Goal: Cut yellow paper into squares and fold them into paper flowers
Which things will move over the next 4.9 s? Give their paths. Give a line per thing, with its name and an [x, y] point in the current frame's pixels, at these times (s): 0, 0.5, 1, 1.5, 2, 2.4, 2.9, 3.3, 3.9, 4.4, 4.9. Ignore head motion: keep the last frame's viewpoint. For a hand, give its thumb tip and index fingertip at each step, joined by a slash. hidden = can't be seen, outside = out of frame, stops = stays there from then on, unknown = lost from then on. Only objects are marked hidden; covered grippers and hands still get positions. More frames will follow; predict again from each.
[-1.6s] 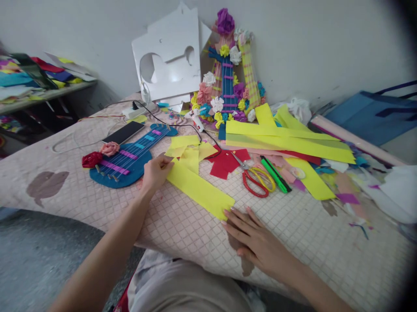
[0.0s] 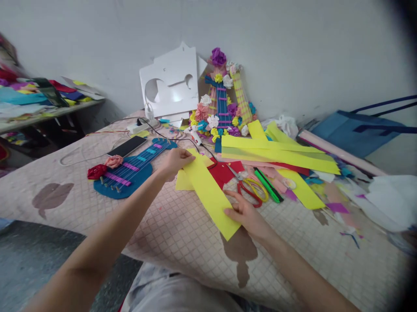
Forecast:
red and yellow scissors: [246, 185] [246, 185] [246, 185] [246, 185] [243, 185] [267, 177] [265, 181] [250, 183] [252, 183] [260, 181] [260, 182]
yellow paper strip: [211, 196] [212, 204] [216, 203] [224, 209] [212, 201] [203, 195] [208, 197] [218, 192] [220, 191] [214, 189] [212, 187]
left hand: [196, 159]/[192, 161] [205, 168]/[200, 168] [211, 162]/[207, 164] [229, 221]/[229, 221] unknown
right hand: [225, 209]/[224, 192] [247, 234]/[233, 214] [224, 193]/[223, 186] [250, 199]/[246, 195] [248, 190]/[250, 181] [259, 184]/[262, 181] [253, 185]/[256, 183] [241, 189]/[248, 185] [242, 188]/[250, 185] [247, 185]/[255, 182] [247, 187]/[254, 183]

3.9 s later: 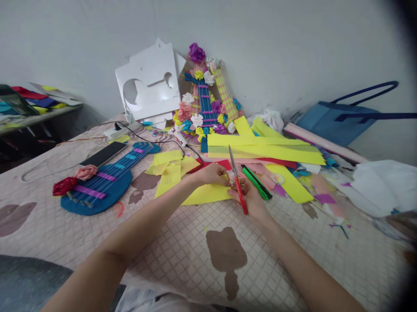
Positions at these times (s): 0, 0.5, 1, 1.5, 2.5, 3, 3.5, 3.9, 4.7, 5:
red and yellow scissors: [237, 183] [245, 181] [245, 181] [241, 195] [232, 207] [233, 208] [231, 210] [233, 209] stops
yellow paper strip: [205, 195] [199, 194] [196, 191] [187, 183] [183, 180] [183, 179] [183, 181] [182, 181] [183, 182] [184, 185]
left hand: [232, 186]/[224, 184] [216, 189]/[217, 179] [211, 187]/[214, 184] [202, 174]/[205, 169] [197, 169]/[203, 160] [194, 173]/[202, 165] [192, 175]/[200, 169] [191, 176]/[199, 170] [192, 177]/[199, 173] [194, 180]/[202, 176]
right hand: [227, 190]/[236, 185] [232, 186]/[241, 182] [232, 189]/[240, 183] [250, 186]/[230, 194] [243, 191]/[223, 208] [242, 192]/[220, 213] [241, 194]/[221, 216] stops

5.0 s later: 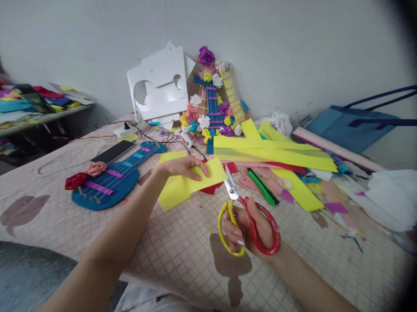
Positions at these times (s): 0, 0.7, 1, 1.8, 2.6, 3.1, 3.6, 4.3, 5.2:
red and yellow scissors: [242, 213] [241, 215] [243, 213] [244, 212] [244, 211] [247, 194] [260, 193] stops
yellow paper strip: [190, 185] [188, 183] [190, 187] [191, 187] [191, 187] [192, 180] [211, 186] [209, 196] [221, 198]
left hand: [200, 181]/[208, 177] [199, 181]/[206, 177] [202, 186]/[210, 182] [204, 187]/[212, 184] [204, 187]/[211, 184] [207, 168]/[211, 163] [218, 166]/[223, 158] [218, 174]/[221, 161] [209, 169]/[205, 156]
right hand: [248, 197]/[230, 220] [249, 197]/[229, 221] [250, 196]/[230, 219] [252, 193]/[233, 217] [252, 194]/[234, 216] [245, 195]/[250, 192] [227, 191]/[224, 186] [222, 188]/[227, 193] [229, 186]/[230, 189]

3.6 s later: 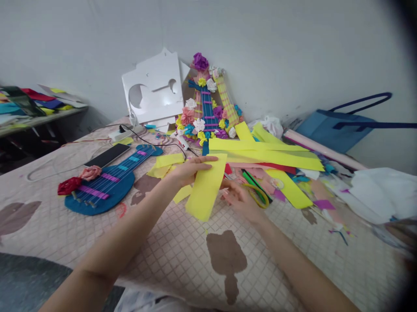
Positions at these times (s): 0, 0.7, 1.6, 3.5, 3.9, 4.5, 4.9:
yellow paper strip: [207, 187] [205, 197] [216, 199] [221, 200] [222, 199] [226, 192] [224, 192]
yellow paper strip: hidden hidden [195, 192] [198, 183] stops
left hand: [213, 168]/[218, 160] [214, 175]/[216, 163] [204, 170]/[200, 158] [229, 187]/[224, 186] [227, 187]/[222, 183] [226, 202]/[222, 200] [222, 203]/[219, 200]
right hand: [222, 191]/[219, 187] [217, 189]/[222, 194] [224, 187]/[225, 190] [228, 186]/[229, 187] [227, 187]/[226, 183] [229, 184]/[229, 180] [225, 191]/[224, 186]

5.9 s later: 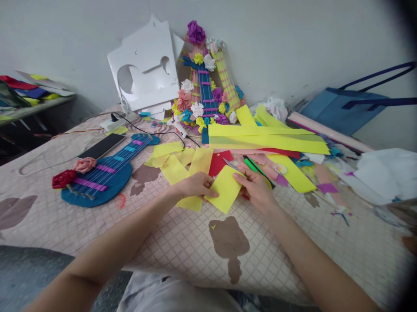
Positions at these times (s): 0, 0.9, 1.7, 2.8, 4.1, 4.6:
red and yellow scissors: [251, 176] [251, 176] [251, 176] [251, 176] [249, 172] [239, 188]
yellow paper strip: [225, 189] [226, 200] [215, 193] [212, 189] [208, 170] [197, 160]
left hand: [221, 199]/[218, 197] [219, 210]/[216, 205] [213, 198]/[216, 191] [220, 181]/[215, 183] [210, 172]/[209, 173] [198, 162]/[200, 162]
right hand: [234, 175]/[235, 177] [232, 177]/[233, 182] [230, 187]/[237, 195] [237, 179]/[237, 184] [249, 179]/[251, 172] [252, 191]/[227, 193]

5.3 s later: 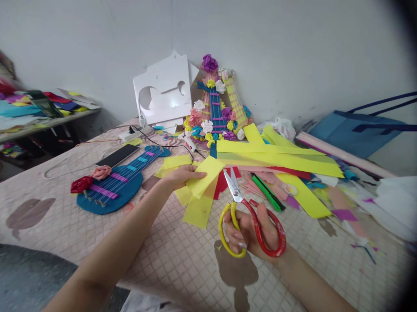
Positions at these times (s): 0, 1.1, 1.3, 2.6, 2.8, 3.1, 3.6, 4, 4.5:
red and yellow scissors: [246, 216] [237, 217] [235, 217] [231, 217] stops
yellow paper strip: [205, 177] [201, 184] [201, 184] [199, 188] [201, 186] [199, 187] [202, 191] [200, 191] [202, 196]
left hand: [207, 177]/[208, 178] [201, 189]/[204, 188] [200, 189]/[203, 188] [200, 192]/[202, 190] [199, 192]/[201, 190] [199, 192]/[201, 190] [201, 197]/[203, 193] [199, 196]/[202, 193] [201, 201]/[204, 198]
right hand: [263, 202]/[230, 224] [254, 203]/[229, 231] [252, 204]/[230, 231] [249, 204]/[226, 229] stops

